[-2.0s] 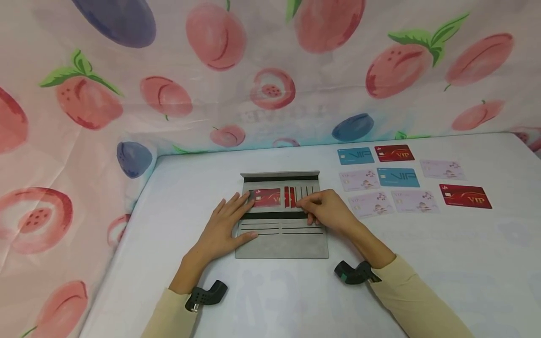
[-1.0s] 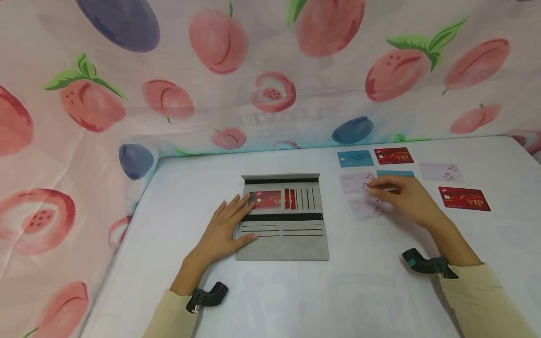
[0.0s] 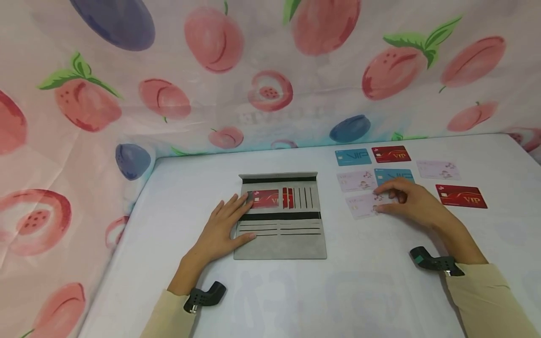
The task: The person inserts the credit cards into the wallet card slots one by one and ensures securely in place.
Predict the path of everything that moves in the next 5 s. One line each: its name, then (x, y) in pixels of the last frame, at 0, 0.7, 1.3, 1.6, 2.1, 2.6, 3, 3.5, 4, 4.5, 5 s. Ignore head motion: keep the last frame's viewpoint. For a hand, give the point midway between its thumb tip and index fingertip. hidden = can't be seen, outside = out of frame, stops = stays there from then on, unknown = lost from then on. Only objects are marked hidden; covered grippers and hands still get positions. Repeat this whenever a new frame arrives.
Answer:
pale pink floral card: (366, 206) (367, 206) (365, 206) (365, 204) (369, 202) (373, 192) (361, 186) (335, 189) (319, 191) (315, 194) (315, 196)
right hand: (375, 200) (376, 205) (373, 205) (372, 204) (375, 200) (379, 188) (369, 181) (343, 184) (326, 188) (320, 191) (320, 193)

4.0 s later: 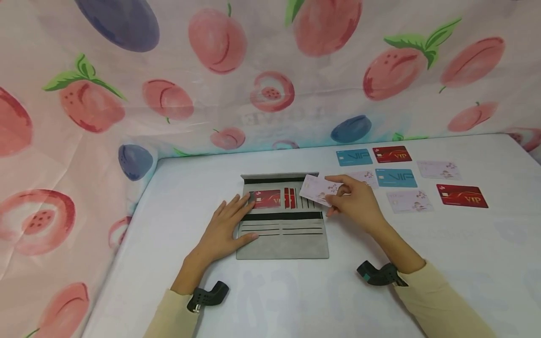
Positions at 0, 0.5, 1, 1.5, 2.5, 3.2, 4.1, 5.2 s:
pale pink floral card: (321, 191) (317, 194) (317, 195) (315, 198) (313, 198) (310, 197) (306, 197) (302, 196)
right hand: (327, 187) (322, 191) (322, 193) (320, 195) (320, 193) (321, 192) (316, 193) (310, 198)

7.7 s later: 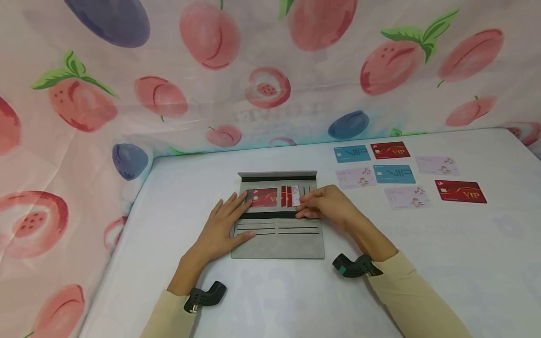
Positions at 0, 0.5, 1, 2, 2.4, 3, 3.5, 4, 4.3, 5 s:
right hand: (302, 202) (302, 205) (300, 203) (301, 196) (301, 195) (339, 186) (405, 179) (426, 183) (423, 188) (415, 196)

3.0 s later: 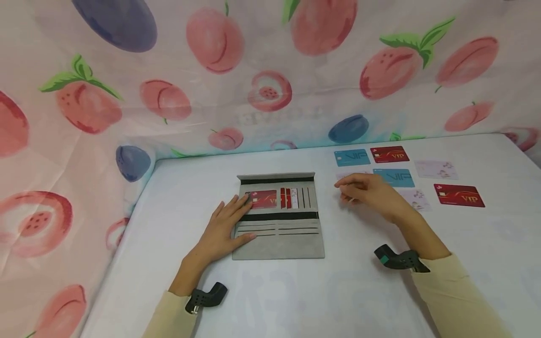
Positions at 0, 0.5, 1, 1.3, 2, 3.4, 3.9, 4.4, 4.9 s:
pale pink floral card: (413, 198) (413, 198) (413, 198) (413, 198) (407, 199) (409, 197) (408, 195) (388, 188) (355, 186)
right hand: (339, 188) (404, 181) (425, 186) (423, 191) (414, 199) (418, 197) (418, 193) (399, 184) (367, 182)

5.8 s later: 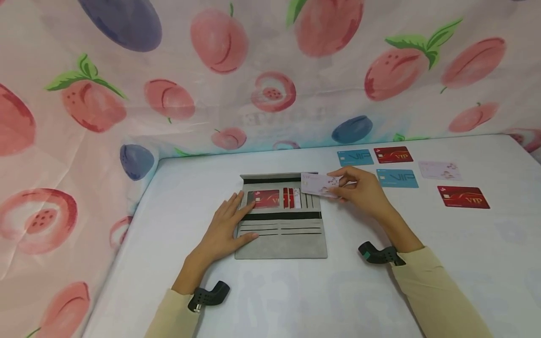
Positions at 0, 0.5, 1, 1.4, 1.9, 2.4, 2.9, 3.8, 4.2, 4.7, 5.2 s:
pale pink floral card: (321, 185) (317, 186) (318, 187) (320, 187) (319, 191) (318, 195) (316, 198) (314, 197) (313, 196) stops
right hand: (329, 183) (327, 184) (327, 186) (327, 186) (329, 189) (326, 194) (324, 195) (325, 191) (325, 192) (324, 194) (317, 196)

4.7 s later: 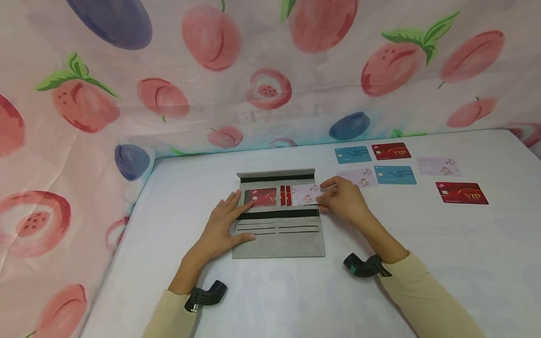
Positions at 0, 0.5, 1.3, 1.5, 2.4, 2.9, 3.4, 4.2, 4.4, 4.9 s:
right hand: (321, 193) (314, 194) (310, 196) (309, 196) stops

